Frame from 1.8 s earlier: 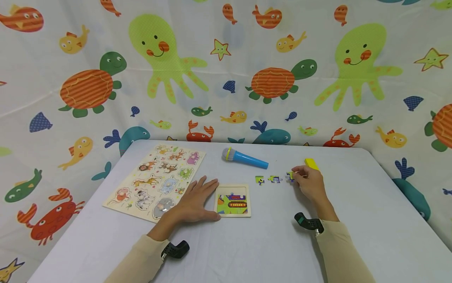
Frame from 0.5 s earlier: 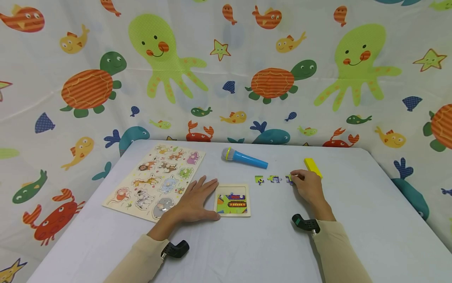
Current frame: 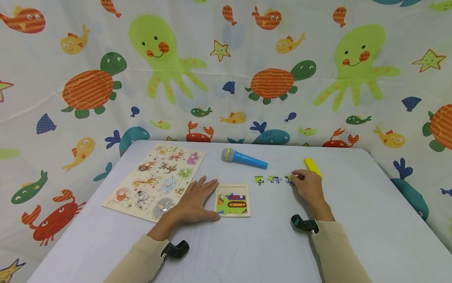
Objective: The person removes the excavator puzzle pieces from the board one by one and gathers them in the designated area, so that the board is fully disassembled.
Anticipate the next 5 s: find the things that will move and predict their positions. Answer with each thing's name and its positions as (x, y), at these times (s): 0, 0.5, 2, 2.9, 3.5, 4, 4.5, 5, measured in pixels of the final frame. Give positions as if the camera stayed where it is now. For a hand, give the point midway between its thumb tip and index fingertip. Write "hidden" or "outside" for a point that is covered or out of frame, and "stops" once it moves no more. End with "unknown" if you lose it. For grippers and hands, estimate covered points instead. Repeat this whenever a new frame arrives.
right hand: (289, 176) (288, 178) (262, 170) (226, 191) (220, 200) stops

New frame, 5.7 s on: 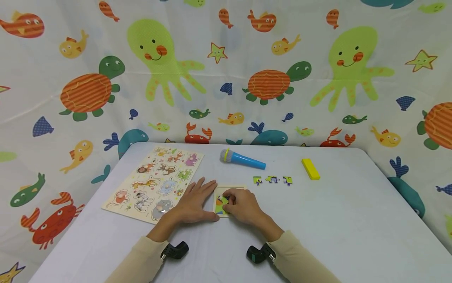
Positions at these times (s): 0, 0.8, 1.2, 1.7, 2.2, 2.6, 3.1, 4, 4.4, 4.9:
green and orange edge puzzle piece: (220, 201) (221, 201) (220, 200) (221, 200) (221, 199) (221, 198) (221, 198) (222, 195) (231, 191) (241, 189)
right hand: (219, 203) (220, 201) (219, 201) (219, 201) (220, 199) (220, 198) (221, 195) (224, 191) (232, 187) (243, 185)

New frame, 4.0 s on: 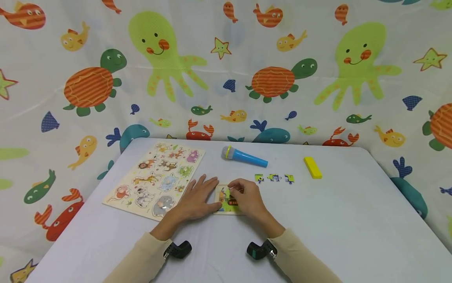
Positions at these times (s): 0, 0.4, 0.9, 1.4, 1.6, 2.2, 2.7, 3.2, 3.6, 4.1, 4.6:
green and orange edge puzzle piece: (224, 193) (233, 189) (243, 187) (253, 185) (256, 186) (261, 189) stops
right hand: (225, 189) (234, 185) (245, 183) (254, 181) (258, 182) (261, 184) (261, 186) (262, 186) (262, 186) (262, 186) (260, 189)

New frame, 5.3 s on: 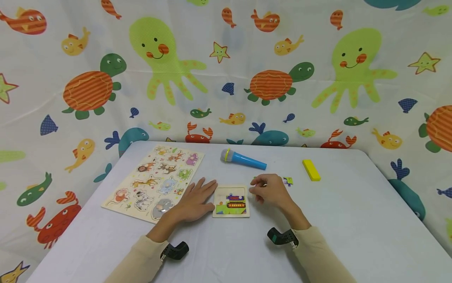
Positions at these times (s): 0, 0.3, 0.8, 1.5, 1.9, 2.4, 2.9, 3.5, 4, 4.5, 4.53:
purple and red center puzzle piece: (232, 200) (232, 200) (232, 200) (232, 200) (231, 200) (232, 199) (231, 200) (239, 195) (253, 194) (264, 191) (264, 191)
right hand: (246, 189) (238, 193) (229, 198) (226, 202) (226, 201) (227, 201) (227, 198) (236, 193) (251, 190) (263, 188) (264, 187)

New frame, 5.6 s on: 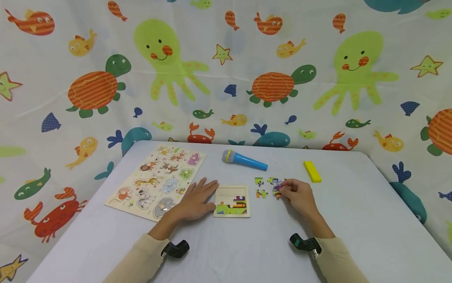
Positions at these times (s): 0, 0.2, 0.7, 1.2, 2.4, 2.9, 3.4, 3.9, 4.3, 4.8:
right hand: (277, 188) (275, 189) (274, 190) (275, 191) (257, 186) (239, 200) stops

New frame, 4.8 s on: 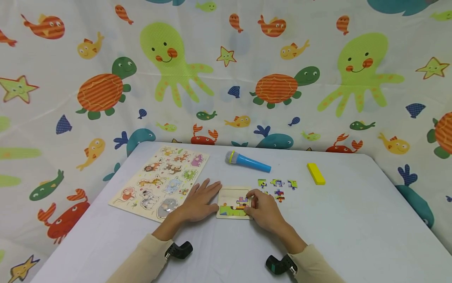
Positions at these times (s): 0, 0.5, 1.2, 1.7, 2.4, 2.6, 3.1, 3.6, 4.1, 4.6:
purple and red edge puzzle piece: (243, 202) (243, 201) (243, 202) (245, 200) (258, 193) (266, 190) (283, 187) (290, 188) (292, 192) (293, 195)
right hand: (241, 204) (241, 204) (243, 201) (244, 199) (258, 190) (266, 187) (285, 183) (292, 183) (294, 188) (292, 192)

